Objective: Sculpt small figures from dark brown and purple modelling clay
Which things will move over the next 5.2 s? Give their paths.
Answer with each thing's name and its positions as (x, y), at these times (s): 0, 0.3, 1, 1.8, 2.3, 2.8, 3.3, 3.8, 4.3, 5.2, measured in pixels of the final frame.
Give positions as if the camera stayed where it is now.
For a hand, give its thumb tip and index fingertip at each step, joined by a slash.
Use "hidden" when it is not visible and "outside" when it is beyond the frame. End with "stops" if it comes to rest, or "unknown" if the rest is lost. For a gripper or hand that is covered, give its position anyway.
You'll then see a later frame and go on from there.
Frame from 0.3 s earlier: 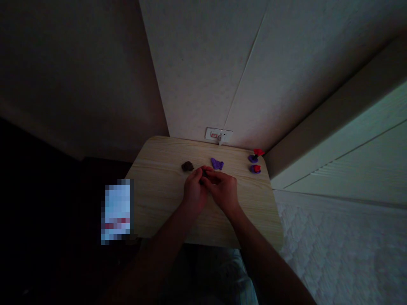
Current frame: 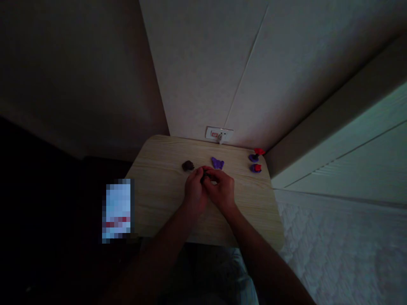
right hand: (205, 177)/(202, 174) (204, 180)/(200, 177) (203, 180)/(199, 178) (195, 188)/(189, 182) (194, 188)/(192, 182) (199, 181)/(197, 179) (198, 182)/(196, 179) (200, 180)/(196, 182) (202, 180)/(199, 179) (197, 190)/(190, 176)

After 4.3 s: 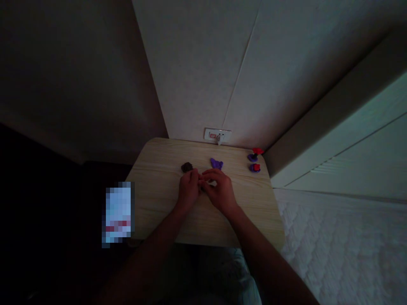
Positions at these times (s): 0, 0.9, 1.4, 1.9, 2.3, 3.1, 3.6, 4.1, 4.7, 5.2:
right hand: (201, 181)/(198, 181) (197, 191)/(189, 178) (196, 188)/(191, 182) (194, 185)/(192, 179) (196, 183)/(195, 177) (194, 183)/(192, 180) (192, 184)/(189, 178) (193, 179)/(191, 177) (196, 182)/(192, 178) (197, 181)/(194, 182)

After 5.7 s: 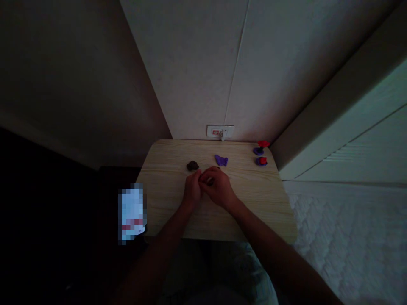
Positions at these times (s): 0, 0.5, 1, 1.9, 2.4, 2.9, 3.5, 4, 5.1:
right hand: (201, 184)/(200, 183) (198, 184)/(195, 175) (197, 186)/(194, 179) (196, 186)/(192, 182) (198, 187)/(196, 180) (200, 183)/(195, 180) (206, 180)/(204, 177) (201, 184)/(196, 183) (211, 177)/(207, 172)

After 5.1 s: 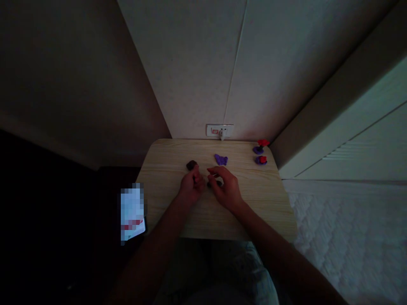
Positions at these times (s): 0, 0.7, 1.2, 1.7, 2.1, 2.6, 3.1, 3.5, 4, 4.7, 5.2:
left hand: (198, 166)/(195, 176) (197, 166)/(196, 172) (193, 166)/(197, 165) (183, 171)/(192, 155) (196, 162)/(202, 151) unknown
right hand: (211, 176)/(207, 171) (210, 177)/(207, 173) (208, 182)/(204, 173) (180, 183)/(179, 162) (177, 188)/(173, 165) (181, 187)/(180, 162) (188, 173)/(182, 167) (183, 182)/(177, 175) (199, 167)/(202, 173) (222, 143)/(224, 161) (220, 146)/(222, 161)

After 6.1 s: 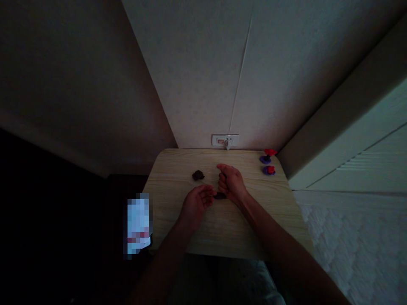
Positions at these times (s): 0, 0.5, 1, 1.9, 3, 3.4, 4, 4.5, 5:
piece of dark brown clay: hidden hidden (227, 173) hidden (209, 173) (211, 173) (211, 173) (224, 167) (216, 174)
left hand: (204, 187)/(212, 188) (210, 188)/(215, 190) (214, 175)/(216, 177) unknown
right hand: (219, 165)/(219, 167) (216, 167)/(216, 171) (221, 158)/(221, 167) (199, 169)/(201, 172) (209, 177)/(207, 172) (222, 176)/(214, 168) (213, 177)/(211, 170) (225, 171)/(223, 165) (217, 178)/(214, 169)

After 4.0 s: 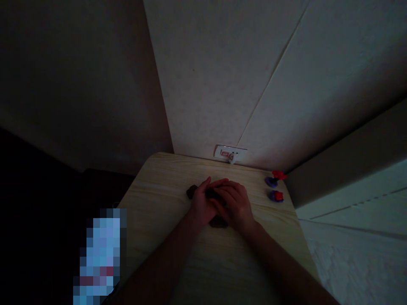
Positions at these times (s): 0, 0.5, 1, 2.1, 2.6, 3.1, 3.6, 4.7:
piece of dark brown clay: (211, 193) (229, 188) (218, 195) (214, 198) (215, 199) (212, 199) (217, 197) (226, 185)
left hand: (212, 178)/(225, 179) (210, 178)/(225, 178) (208, 176)/(227, 177) (207, 175)/(227, 177) (206, 175)/(227, 177) (205, 175)/(226, 176) (203, 174)/(225, 175) (223, 185)/(222, 177)
right hand: (214, 199)/(213, 190) (231, 194)/(229, 186) (218, 200)/(216, 190) (211, 202)/(209, 194) (211, 206)/(211, 196) (211, 206)/(210, 194) (213, 202)/(210, 194) (220, 187)/(220, 180)

